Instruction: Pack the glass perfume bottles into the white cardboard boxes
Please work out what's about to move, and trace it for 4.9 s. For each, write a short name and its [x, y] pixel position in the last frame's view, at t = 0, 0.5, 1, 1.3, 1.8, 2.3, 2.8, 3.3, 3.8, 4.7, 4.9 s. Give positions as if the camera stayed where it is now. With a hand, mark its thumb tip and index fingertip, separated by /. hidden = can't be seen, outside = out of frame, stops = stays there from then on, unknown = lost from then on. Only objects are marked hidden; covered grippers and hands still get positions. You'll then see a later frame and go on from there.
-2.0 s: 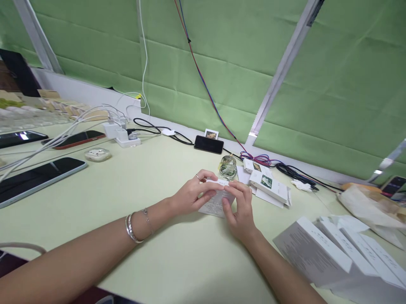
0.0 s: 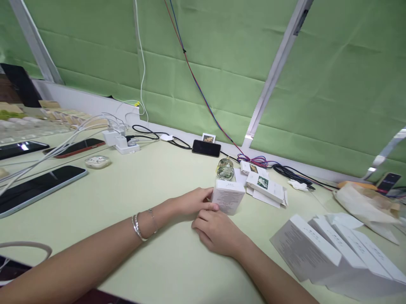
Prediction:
white cardboard box with printed text: [228, 197] [268, 217] stops
white cardboard box with green flower picture: [265, 187] [265, 187] [265, 187] [265, 187] [268, 184] [214, 179] [210, 194] [210, 200] [206, 196] stops
left hand: [219, 208]/[224, 198] [256, 236]/[249, 223] unknown
right hand: [199, 230]/[196, 232] [199, 231]/[191, 212] [198, 232]/[188, 215] [199, 229]/[195, 227] [201, 226]/[193, 220] [205, 223]/[198, 223] [212, 206]/[215, 191] [212, 210]/[216, 192] [211, 207]/[217, 189] [223, 203]/[224, 190] [223, 201]/[225, 188]

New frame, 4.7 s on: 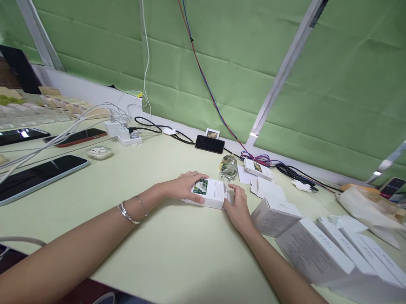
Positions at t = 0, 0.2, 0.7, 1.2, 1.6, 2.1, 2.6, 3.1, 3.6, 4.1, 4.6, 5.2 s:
right hand: [226, 200]/[227, 187] [226, 198]/[229, 185] [227, 194]/[231, 185] [227, 194]/[224, 189] [230, 198]/[225, 187] [229, 199]/[225, 188] [225, 205]/[220, 191] [226, 204]/[221, 191] [226, 204]/[221, 191] [226, 204]/[220, 192] [226, 203]/[220, 191] [226, 195]/[223, 189]

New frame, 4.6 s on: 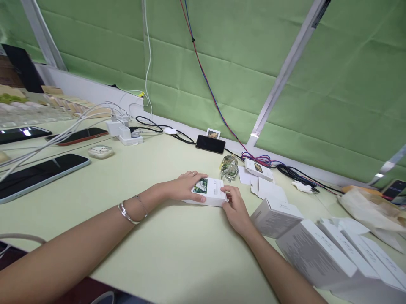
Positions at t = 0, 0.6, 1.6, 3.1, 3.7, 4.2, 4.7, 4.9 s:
right hand: [226, 203]/[221, 191] [226, 195]/[223, 189] [226, 194]/[224, 190] [227, 195]/[223, 190] [225, 198]/[222, 192] [226, 200]/[222, 191] [226, 195]/[223, 188] [228, 193]/[226, 187]

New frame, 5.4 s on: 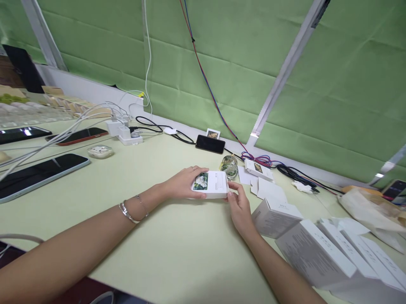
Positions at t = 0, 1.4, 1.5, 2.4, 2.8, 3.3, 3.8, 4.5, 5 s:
white cardboard box with green flower picture: [209, 184] [205, 188] [204, 188] [205, 188] [206, 189] [205, 189] [207, 194] stops
left hand: [206, 197]/[208, 171] [200, 196]/[205, 175] [200, 196]/[205, 175] [201, 196]/[206, 176] [200, 198]/[206, 176] [200, 198]/[206, 177] [200, 204]/[209, 181] stops
right hand: [230, 191]/[227, 183] [229, 200]/[224, 198] [228, 201]/[224, 198] [228, 196]/[224, 194] [227, 198]/[222, 200] [225, 198]/[225, 189] stops

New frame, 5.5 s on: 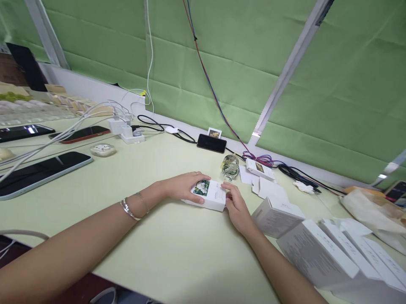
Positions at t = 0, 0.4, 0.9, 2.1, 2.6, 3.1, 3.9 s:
white cardboard box with green flower picture: [209, 193] [208, 193] [209, 192] [215, 187] [210, 185] [213, 190] [196, 165]
left hand: [203, 203]/[212, 180] [205, 202]/[212, 179] [206, 202]/[212, 179] [209, 201]/[218, 172] [208, 216]/[215, 205] [209, 224]/[225, 193] [197, 186]/[197, 169]
right hand: [229, 200]/[220, 187] [228, 196]/[220, 192] [217, 203]/[220, 184] [211, 209]/[214, 188] [211, 211]/[212, 203] [220, 203]/[230, 178] [230, 193]/[230, 186]

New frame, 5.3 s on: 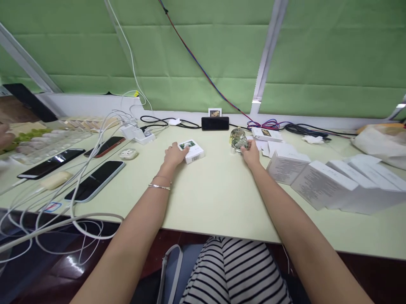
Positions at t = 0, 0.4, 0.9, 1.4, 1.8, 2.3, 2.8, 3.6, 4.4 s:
white cardboard box with green flower picture: [191, 150] [201, 154] [203, 155] [204, 151] stops
round glass perfume bottle: [240, 142] [234, 153] [223, 166] [226, 162] [226, 163] [228, 166] [228, 165] [241, 167] [240, 170]
left hand: [189, 147]/[178, 146] [201, 151]/[192, 146] [204, 149]/[204, 143] [216, 155]/[221, 153] [214, 147]/[219, 142] [232, 167]/[230, 158] [233, 166]/[231, 158] [247, 171]/[246, 164] [246, 172]/[245, 166]
right hand: [242, 148]/[245, 143] [238, 156]/[240, 149] [230, 168]/[230, 160] [239, 162]/[234, 159] [243, 155]/[240, 152] [231, 155]/[228, 154] [233, 154]/[228, 154] [245, 158]/[243, 158] [245, 160]/[244, 161]

